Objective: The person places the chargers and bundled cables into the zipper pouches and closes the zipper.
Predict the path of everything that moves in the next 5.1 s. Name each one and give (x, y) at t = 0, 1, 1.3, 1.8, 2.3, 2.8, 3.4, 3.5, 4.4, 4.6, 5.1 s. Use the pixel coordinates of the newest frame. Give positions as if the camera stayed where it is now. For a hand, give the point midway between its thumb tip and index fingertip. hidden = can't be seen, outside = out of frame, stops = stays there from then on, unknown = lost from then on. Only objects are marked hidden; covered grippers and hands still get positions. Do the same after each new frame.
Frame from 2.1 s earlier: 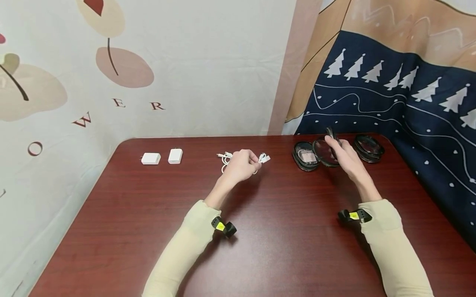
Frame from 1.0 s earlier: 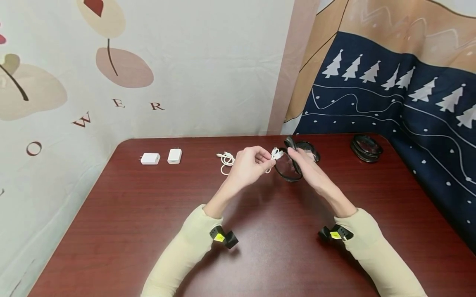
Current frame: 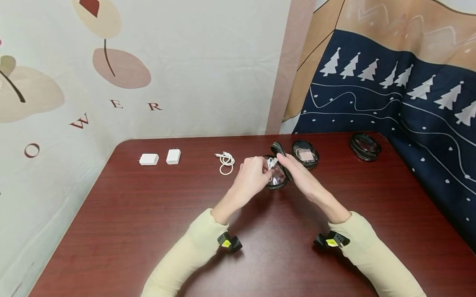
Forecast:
white bundled cable: (271, 164) (280, 165) (282, 164) (286, 162) (288, 161) hidden hidden hidden (281, 166) (280, 168) (272, 174)
black clear zipper pouch: (277, 171) (281, 163) (282, 161) (285, 159) (287, 159) hidden hidden hidden (280, 164) (278, 165) (270, 173)
white charger block: (173, 156) (173, 156) (173, 156) (173, 156) (174, 156) (174, 155) (175, 158) (176, 159) (204, 151) (212, 153) (233, 161)
left hand: (263, 173) (268, 160) (253, 151) (219, 153) (185, 150) (171, 155) (167, 159) (168, 160) (195, 154) (205, 155) (227, 164)
right hand: (273, 153) (280, 149) (281, 148) (287, 144) (288, 143) unknown

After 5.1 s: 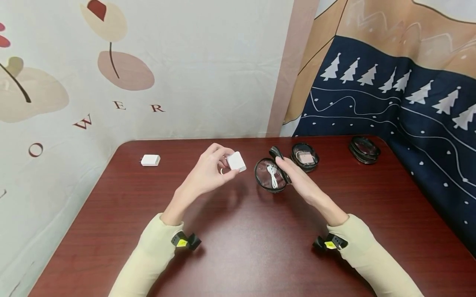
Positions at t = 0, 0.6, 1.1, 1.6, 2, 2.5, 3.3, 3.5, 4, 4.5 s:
white bundled cable: (273, 175) (267, 182) (265, 193) (267, 191) (268, 190) (267, 190) hidden hidden hidden hidden
black clear zipper pouch: (271, 174) (267, 180) (264, 184) (264, 184) (265, 180) stops
white charger block: (236, 162) (256, 176) (262, 183) (265, 183) (268, 179) stops
left hand: (228, 165) (248, 179) (254, 185) (258, 183) (253, 175) (247, 168) (249, 171) (249, 172) (245, 171) (244, 169)
right hand: (272, 158) (263, 165) (259, 169) (259, 169) (263, 166) (261, 167) (254, 176) stops

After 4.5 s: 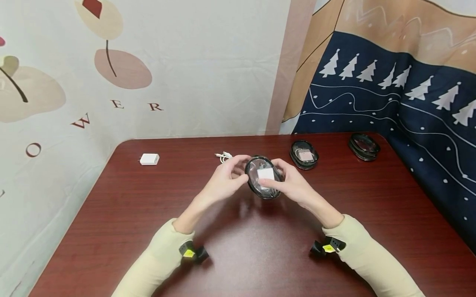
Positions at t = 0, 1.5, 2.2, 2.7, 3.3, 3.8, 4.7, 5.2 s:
black clear zipper pouch: (263, 177) (260, 183) (259, 185) (258, 184) (259, 176) (263, 172) (270, 166) (268, 178)
white charger block: (266, 177) (262, 182) (260, 185) (260, 184) (263, 182) (267, 175) (273, 166) (271, 178)
left hand: (242, 167) (244, 177) (239, 179) (236, 178) (231, 166) (232, 166) (243, 162) (244, 167)
right hand: (255, 175) (250, 183) (250, 185) (249, 183) (252, 176) (257, 169) (264, 163) (260, 171)

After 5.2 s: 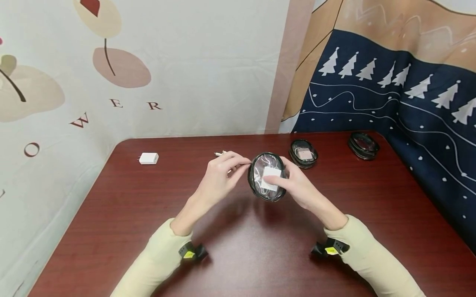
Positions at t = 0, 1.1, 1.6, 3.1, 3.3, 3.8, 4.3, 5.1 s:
black clear zipper pouch: (268, 177) (276, 163) (276, 161) (286, 144) (293, 140) (310, 135) (325, 138) (333, 151)
white charger block: (271, 177) (278, 164) (276, 162) (287, 147) (294, 143) (312, 138) (328, 140) (336, 152)
left hand: (243, 166) (248, 176) (260, 183) (268, 154) (276, 148) (296, 144) (314, 147) (333, 164)
right hand: (260, 170) (272, 156) (272, 155) (288, 142) (293, 135) (315, 132) (330, 133) (338, 147)

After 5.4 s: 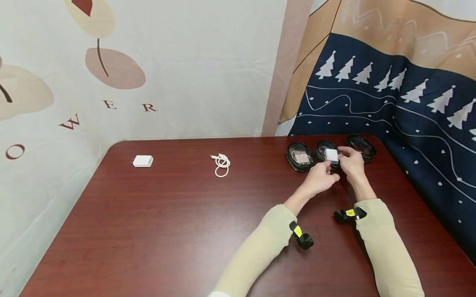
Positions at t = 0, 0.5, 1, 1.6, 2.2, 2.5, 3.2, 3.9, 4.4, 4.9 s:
white coiled cable: (222, 164) (222, 164) (222, 164) (222, 164) (227, 162) (224, 161) (219, 162) (221, 158) (228, 152) (237, 150)
black clear zipper pouch: (361, 148) (361, 148) (357, 146) (359, 155) (361, 160) (361, 160) (363, 154) (354, 151) (338, 150) (320, 150)
left hand: (329, 168) (326, 166) (298, 160) (257, 159) (224, 162) (218, 167) (208, 168) (213, 166) (220, 159) (227, 157)
right hand: (334, 151) (340, 147) (352, 146) (355, 149) (357, 159) (358, 158) (360, 152) (356, 139) (340, 137) (320, 135)

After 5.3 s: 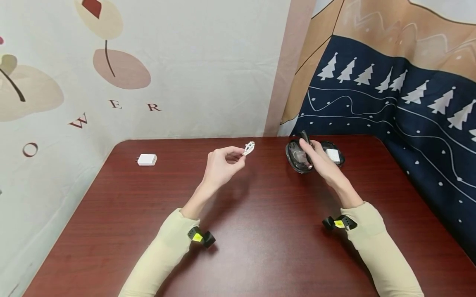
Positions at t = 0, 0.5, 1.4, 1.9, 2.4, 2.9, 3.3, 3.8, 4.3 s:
white coiled cable: (248, 148) (260, 159) (272, 175) (273, 179) (274, 181) (276, 179) (277, 176) (282, 172) (284, 170)
black clear zipper pouch: (300, 154) (283, 164) (274, 175) (274, 175) (273, 176) (273, 176) (276, 172) (279, 167) (282, 165)
left hand: (237, 156) (249, 163) (260, 175) (268, 179) (267, 183) (267, 182) (264, 176) (244, 164) (213, 158)
right hand: (300, 141) (280, 150) (265, 160) (266, 159) (265, 160) (268, 157) (272, 155) (281, 150) (282, 149)

